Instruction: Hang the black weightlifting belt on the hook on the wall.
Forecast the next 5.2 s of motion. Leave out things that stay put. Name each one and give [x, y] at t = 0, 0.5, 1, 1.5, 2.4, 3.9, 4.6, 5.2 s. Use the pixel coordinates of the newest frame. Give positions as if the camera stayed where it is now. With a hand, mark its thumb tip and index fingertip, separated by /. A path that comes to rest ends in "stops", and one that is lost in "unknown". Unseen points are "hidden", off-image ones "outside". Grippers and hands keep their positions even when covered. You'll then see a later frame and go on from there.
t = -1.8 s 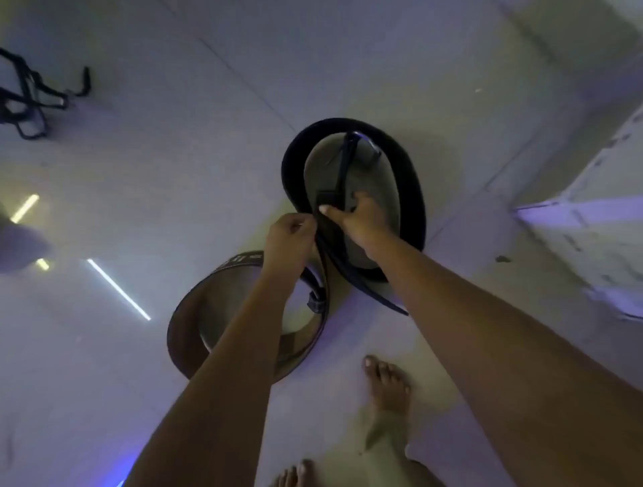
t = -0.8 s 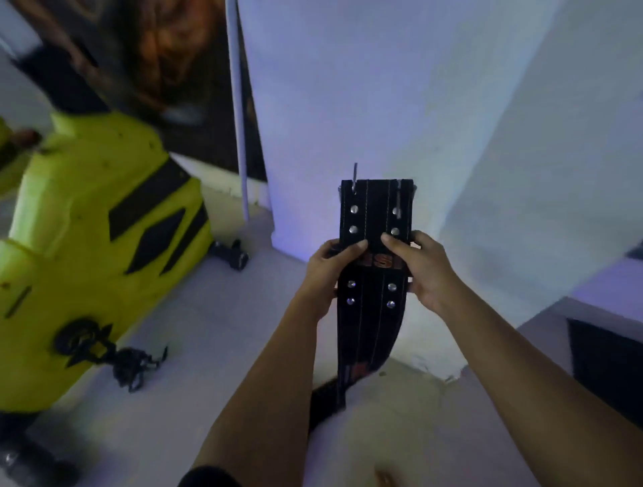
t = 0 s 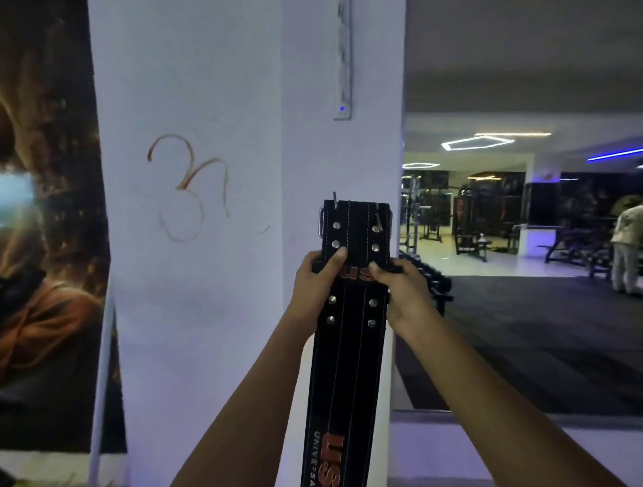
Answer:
black USI weightlifting belt: [348, 362] [351, 350] [371, 338] [364, 337] [392, 333] [359, 338] [339, 329] [354, 236]
left hand: [342, 254]/[343, 259] [356, 257]/[362, 271] [371, 305]/[375, 306] [364, 368]/[371, 358] [380, 183]/[384, 188] [350, 201]/[352, 195] [313, 154]/[329, 170] [318, 101]/[327, 108]
right hand: [365, 268]/[370, 262] [374, 220]/[375, 229] [375, 189]/[378, 200] [388, 189]/[391, 200] [400, 212]/[407, 202] [383, 150]/[383, 172] [372, 155]/[361, 170] [366, 83]/[358, 92]

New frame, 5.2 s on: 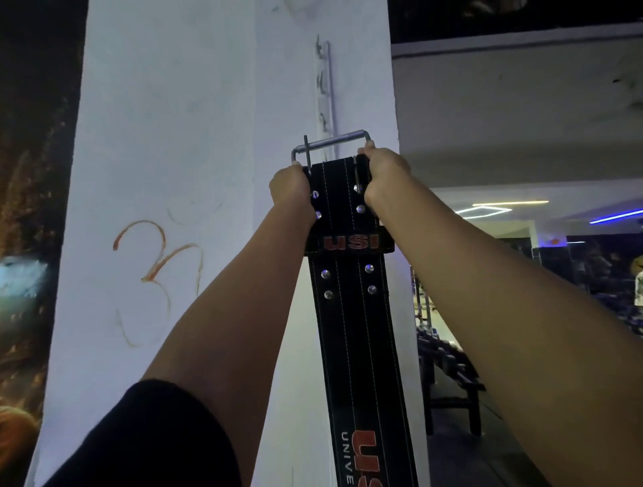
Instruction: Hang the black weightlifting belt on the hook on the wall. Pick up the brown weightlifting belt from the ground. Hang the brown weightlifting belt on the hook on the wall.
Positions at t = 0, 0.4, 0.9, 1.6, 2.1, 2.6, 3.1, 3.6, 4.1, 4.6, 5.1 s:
black USI weightlifting belt: [360, 336] [350, 309] [308, 332] hidden hidden hidden hidden hidden hidden hidden hidden
left hand: [300, 169]/[310, 176] [308, 193]/[314, 189] [321, 208]/[317, 213] [282, 391]/[286, 397] outside unknown
right hand: [360, 143]/[351, 156] [354, 166]/[350, 179] [347, 220]/[347, 225] [333, 396]/[341, 394] outside unknown

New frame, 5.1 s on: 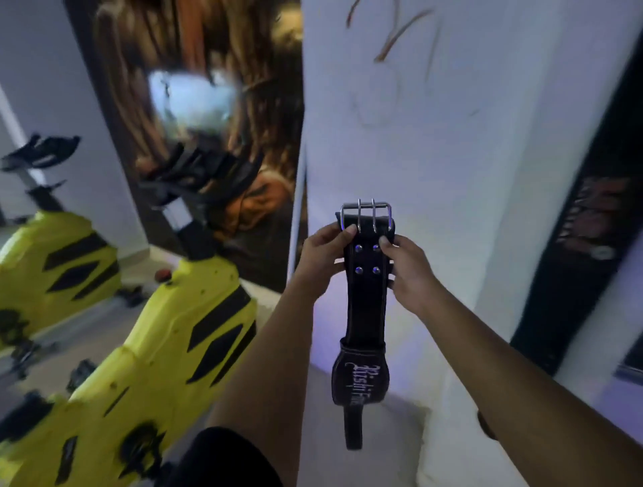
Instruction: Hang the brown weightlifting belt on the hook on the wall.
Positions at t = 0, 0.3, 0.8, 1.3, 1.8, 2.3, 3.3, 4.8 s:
brown-lined Rishi Fitness weightlifting belt: [363, 346] [468, 294] [609, 233] outside outside outside outside outside
left hand: [354, 229]/[360, 228] [492, 168]/[496, 160] outside outside outside outside outside outside
right hand: [379, 238]/[372, 234] [522, 111]/[519, 109] outside outside outside outside outside outside

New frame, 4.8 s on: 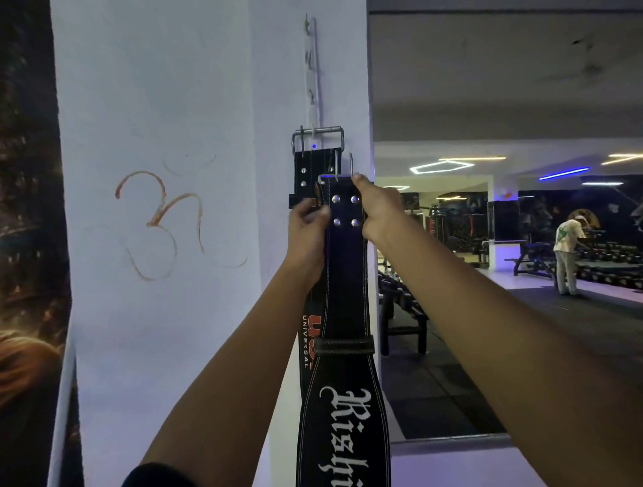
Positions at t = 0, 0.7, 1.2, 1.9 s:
brown-lined Rishi Fitness weightlifting belt: [344, 367] [341, 302] [319, 215] [326, 216]
left hand: [328, 209]/[318, 202] [304, 159]/[319, 169] [298, 86]/[309, 97] [301, 97]/[306, 114]
right hand: [346, 173]/[349, 186] [335, 158]/[331, 163] [323, 91]/[325, 106] [323, 103]/[326, 111]

